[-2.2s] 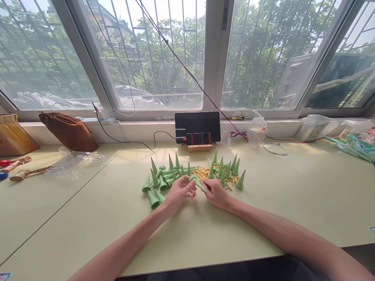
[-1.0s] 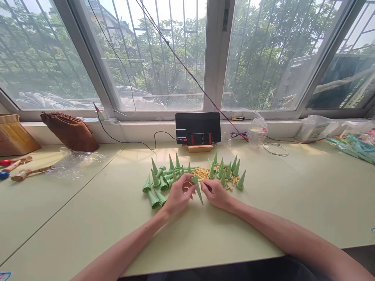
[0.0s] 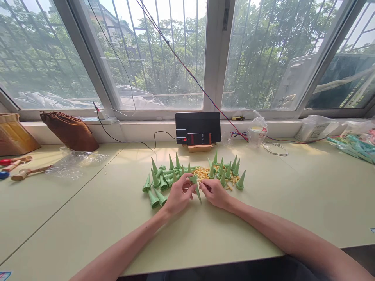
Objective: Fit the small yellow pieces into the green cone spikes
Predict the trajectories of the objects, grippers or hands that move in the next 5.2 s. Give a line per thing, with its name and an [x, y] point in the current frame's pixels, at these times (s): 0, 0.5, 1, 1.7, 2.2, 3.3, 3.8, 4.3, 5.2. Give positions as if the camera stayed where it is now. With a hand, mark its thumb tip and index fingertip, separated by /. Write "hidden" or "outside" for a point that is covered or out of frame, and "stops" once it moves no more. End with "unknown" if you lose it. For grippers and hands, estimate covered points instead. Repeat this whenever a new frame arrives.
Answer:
right hand: [201, 184]/[208, 192] [200, 185]/[207, 194] [200, 186]/[206, 195] [200, 186]/[205, 195] [200, 186]/[206, 195] [200, 186]/[209, 193] [201, 183]/[204, 191] [202, 180]/[199, 182] [200, 183]/[206, 193]

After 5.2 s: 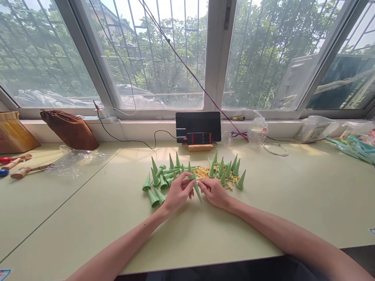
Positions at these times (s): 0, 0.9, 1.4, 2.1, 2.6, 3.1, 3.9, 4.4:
green cone spike: [196, 187] [197, 181] [200, 176] [196, 183] [197, 186] [196, 183] stops
left hand: [197, 181]/[194, 179] [195, 187]/[196, 175] [193, 176]/[192, 186] [195, 178]/[194, 194] [197, 181]/[196, 193] [199, 184]/[194, 192] stops

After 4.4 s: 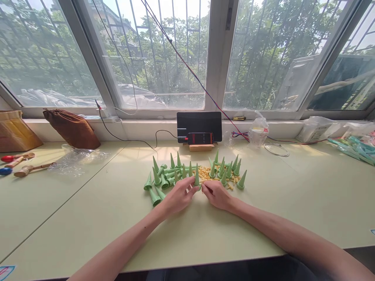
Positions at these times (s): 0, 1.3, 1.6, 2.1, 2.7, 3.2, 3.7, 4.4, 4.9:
green cone spike: [197, 180] [197, 181] [197, 181] [199, 184] [200, 188] [199, 185] [199, 184] [199, 181] [198, 180]
left hand: [198, 188]/[192, 192] [196, 178]/[197, 196] [197, 179]/[199, 196] [198, 181]/[200, 192] [201, 185]/[197, 195] [201, 186]/[196, 195] [198, 186]/[198, 194] [194, 184]/[201, 182] [195, 176]/[199, 193]

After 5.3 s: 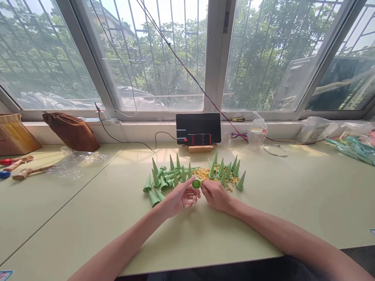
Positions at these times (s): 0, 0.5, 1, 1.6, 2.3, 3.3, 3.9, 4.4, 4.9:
green cone spike: [196, 183] [196, 184] [195, 185] [196, 185] [195, 182] [200, 176] [198, 185] stops
left hand: [196, 178]/[197, 192] [195, 180]/[198, 190] [195, 180]/[198, 190] [199, 184]/[196, 195] [202, 192]/[194, 194] [196, 180]/[197, 180] [196, 182]/[200, 194] [198, 184]/[199, 194] [202, 189]/[198, 192]
right hand: [202, 186]/[207, 194] [202, 185]/[207, 192] [203, 186]/[206, 194] [203, 188]/[207, 196] [203, 188]/[208, 197] [207, 179]/[210, 188] [203, 185]/[206, 193] stops

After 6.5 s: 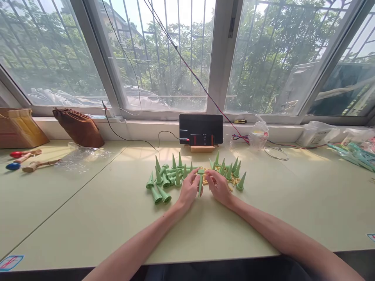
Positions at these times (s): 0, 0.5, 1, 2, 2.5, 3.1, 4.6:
green cone spike: [201, 181] [202, 181] [202, 183] [203, 183] [203, 183] [197, 188] [195, 186]
left hand: [202, 174]/[202, 168] [202, 176]/[203, 168] [204, 177]/[206, 172] [204, 177]/[205, 174] [203, 177]/[204, 174] [201, 183]/[199, 182] [211, 204]/[203, 212]
right hand: [207, 176]/[204, 175] [207, 178]/[204, 181] [206, 180]/[205, 184] [206, 180]/[205, 183] [205, 182]/[204, 184] [210, 175]/[207, 177] [205, 183]/[201, 180]

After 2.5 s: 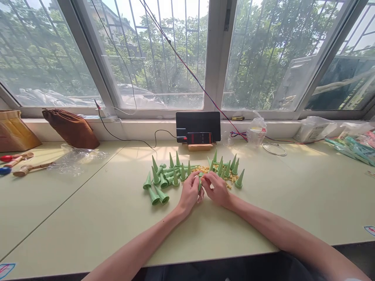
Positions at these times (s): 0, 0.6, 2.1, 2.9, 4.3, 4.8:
green cone spike: [200, 183] [195, 188] [192, 186] stops
left hand: [202, 176]/[203, 173] [199, 182]/[197, 180] [210, 202]/[202, 211] [205, 189]/[199, 202] [202, 186]/[202, 188] [198, 181]/[200, 184]
right hand: [203, 180]/[202, 182] [208, 174]/[205, 176] [203, 181]/[199, 179] [204, 177]/[199, 176] stops

